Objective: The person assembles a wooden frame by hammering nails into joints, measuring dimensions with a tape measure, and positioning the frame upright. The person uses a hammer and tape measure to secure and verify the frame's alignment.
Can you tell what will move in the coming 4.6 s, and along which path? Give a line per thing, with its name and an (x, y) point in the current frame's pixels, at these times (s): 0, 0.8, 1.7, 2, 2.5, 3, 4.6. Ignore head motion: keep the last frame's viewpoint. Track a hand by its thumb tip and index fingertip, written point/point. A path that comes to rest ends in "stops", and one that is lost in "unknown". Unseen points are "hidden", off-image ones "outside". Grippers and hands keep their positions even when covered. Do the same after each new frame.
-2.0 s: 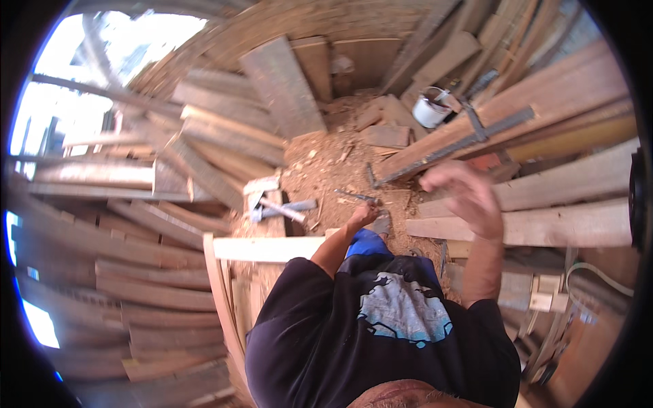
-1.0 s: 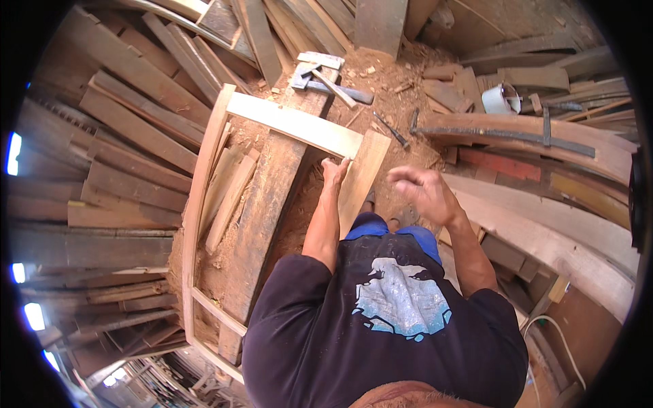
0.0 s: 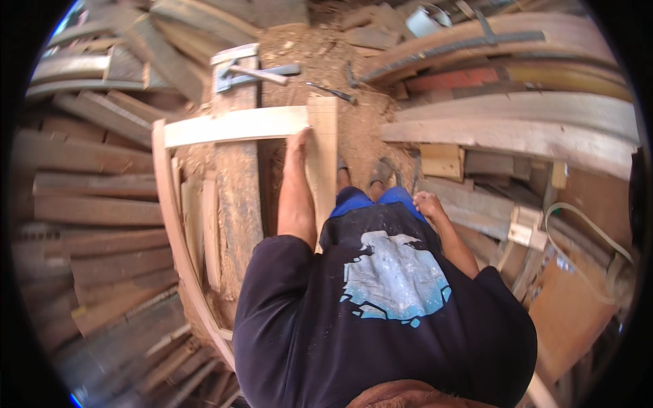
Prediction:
left hand: (312, 127)/(308, 124) (339, 212)/(310, 204) (318, 275)/(315, 274) (312, 278)/(300, 282) (309, 287)/(298, 291) (263, 330)/(260, 334) (217, 324)/(217, 322)
right hand: (416, 199)/(414, 201) (415, 153)/(417, 156) (328, 213)/(333, 214) (326, 208)/(332, 210) (281, 254)/(278, 246) (265, 298)/(249, 281) (277, 297)/(258, 281)

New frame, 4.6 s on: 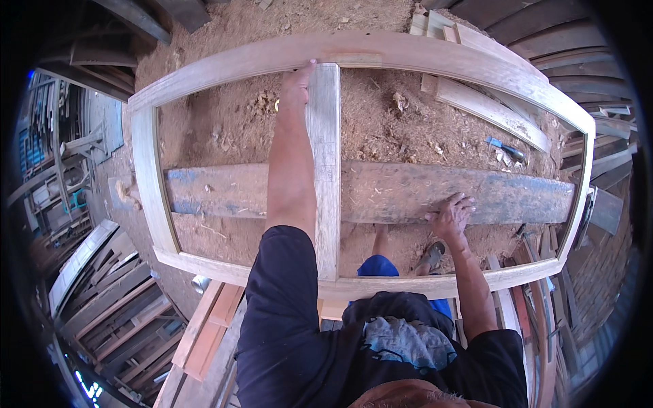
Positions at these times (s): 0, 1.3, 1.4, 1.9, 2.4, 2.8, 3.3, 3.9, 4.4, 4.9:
yellow and black tape measure: (276, 104) (270, 121) (255, 133) (392, 249) (482, 295) (496, 285) (522, 278) (558, 281) (516, 279) (549, 297)
left hand: (315, 62)/(303, 57) (284, 120)/(264, 121) (257, 120)/(249, 123) (394, 246)/(384, 224) (476, 296)/(488, 277) (487, 287)/(490, 258) (507, 263)/(504, 259) (483, 275)/(482, 274) (496, 263)/(496, 262) (352, 281)/(355, 279)
right hand: (430, 216)/(464, 195) (430, 212)/(464, 192) (428, 209)/(462, 189) (430, 218)/(440, 205) (479, 278)/(474, 267) (488, 285)/(485, 273) (514, 274)/(514, 258) (548, 270)/(546, 258) (512, 279)/(509, 266) (539, 273)/(537, 261)

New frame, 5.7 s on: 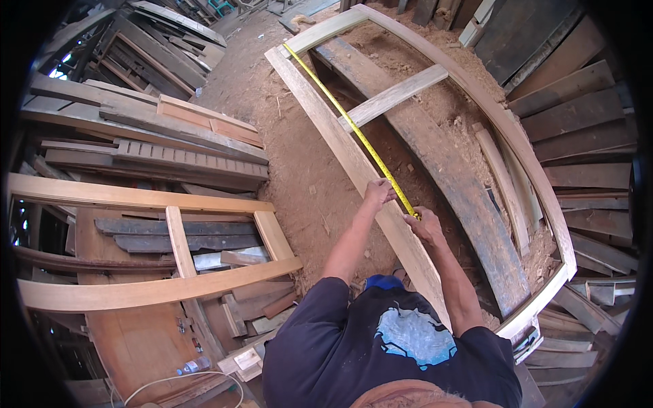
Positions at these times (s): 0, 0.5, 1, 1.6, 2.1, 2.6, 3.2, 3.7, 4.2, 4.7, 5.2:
yellow and black tape measure: (416, 216) (458, 281) (483, 361) (479, 360) (479, 359) (486, 318) (502, 323) (509, 311) (530, 315) (552, 314) (561, 301)
left hand: (389, 180)/(390, 180) (425, 232)/(425, 233) (435, 260)/(432, 257) (431, 257)/(430, 256) (433, 262)/(431, 260) (464, 224)/(464, 221) (469, 228)/(468, 226) (483, 217)/(481, 211) (502, 236)/(496, 231) (488, 285)/(493, 254) (484, 284)/(491, 253)
right hand: (406, 216)/(415, 209) (454, 284)/(459, 274) (479, 363)/(486, 353) (478, 365)/(487, 356) (476, 363)/(483, 354) (486, 322)/(490, 312) (505, 325)/(503, 319) (510, 316)/(511, 306) (530, 318)/(534, 308) (550, 318)/(557, 309) (558, 304)/(565, 296)

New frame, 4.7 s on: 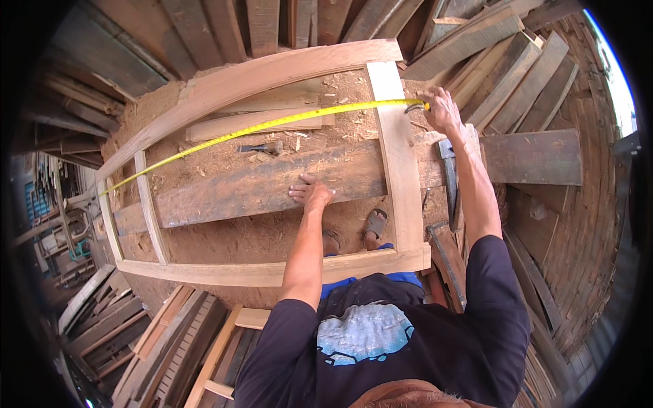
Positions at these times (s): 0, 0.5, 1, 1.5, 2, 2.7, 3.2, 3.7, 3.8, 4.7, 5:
yellow and black tape measure: (424, 106) (420, 80) (420, 77) (389, 154) (363, 221) (327, 288) (368, 279) (387, 305) (393, 297) stops
left hand: (333, 191)/(299, 175) (329, 197)/(295, 179) (329, 197)/(295, 180) (331, 195)/(297, 179) (338, 192)/(309, 171) (247, 203)/(251, 200) (291, 261)/(292, 243) (284, 262)/(284, 249) (281, 263)/(281, 250) (280, 261)/(279, 252) (280, 256)/(279, 251)
right hand: (429, 112)/(422, 96) (422, 87)/(417, 71) (423, 84)/(417, 68) (386, 156)/(380, 152) (360, 227)/(358, 215) (329, 290)/(330, 278) (366, 280)/(370, 272) (382, 302)/(393, 295) (388, 298)/(399, 292) stops

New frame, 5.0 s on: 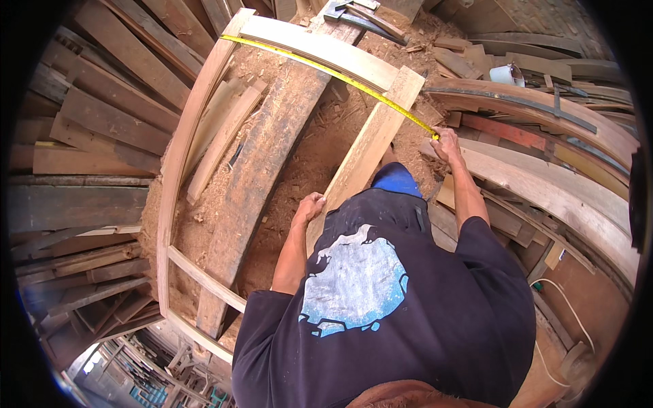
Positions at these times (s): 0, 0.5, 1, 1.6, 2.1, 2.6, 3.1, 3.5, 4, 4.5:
yellow and black tape measure: (436, 137) (436, 135) (392, 153) (346, 196) (314, 241) (290, 261) (291, 292) (296, 317) (303, 315) (304, 317)
left hand: (324, 200)/(322, 199) (327, 202)/(319, 191) (379, 213)/(381, 207) (317, 256)/(310, 250) (278, 302)/(266, 302) (267, 306)/(251, 307) (265, 303)/(257, 290) (265, 304)/(261, 294) stops
right hand: (432, 141)/(435, 128) (431, 138)/(433, 127) (390, 153)/(385, 146) (334, 196)/(334, 193) (302, 239)/(303, 237) (280, 260)/(281, 255) (288, 295)/(289, 287) (291, 319)/(292, 311) (299, 318)/(301, 309) (300, 321)/(303, 311)

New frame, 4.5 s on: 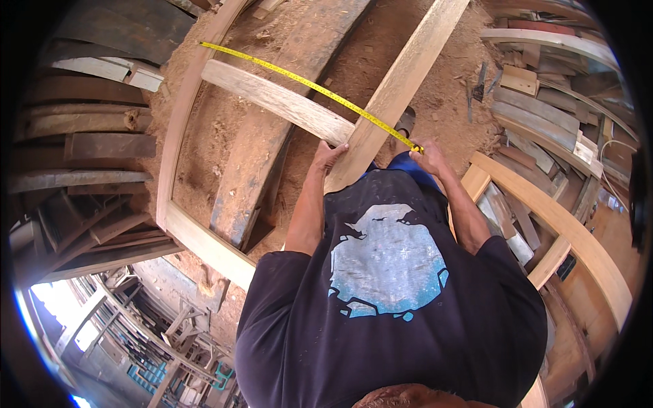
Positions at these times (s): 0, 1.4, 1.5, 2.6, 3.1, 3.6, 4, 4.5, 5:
yellow and black tape measure: (418, 150) (417, 154) (418, 154) (420, 152) (415, 160) stops
left hand: (349, 144)/(334, 141) (349, 147)/(334, 147) (349, 148)/(334, 147) (350, 145)/(336, 144) (321, 127)/(300, 128) (314, 120)/(295, 99) (312, 117)/(299, 98) stops
right hand: (414, 155)/(414, 142) (412, 159)/(413, 145) (412, 159)/(413, 145) (416, 157)/(415, 143) (415, 164)/(410, 154) stops

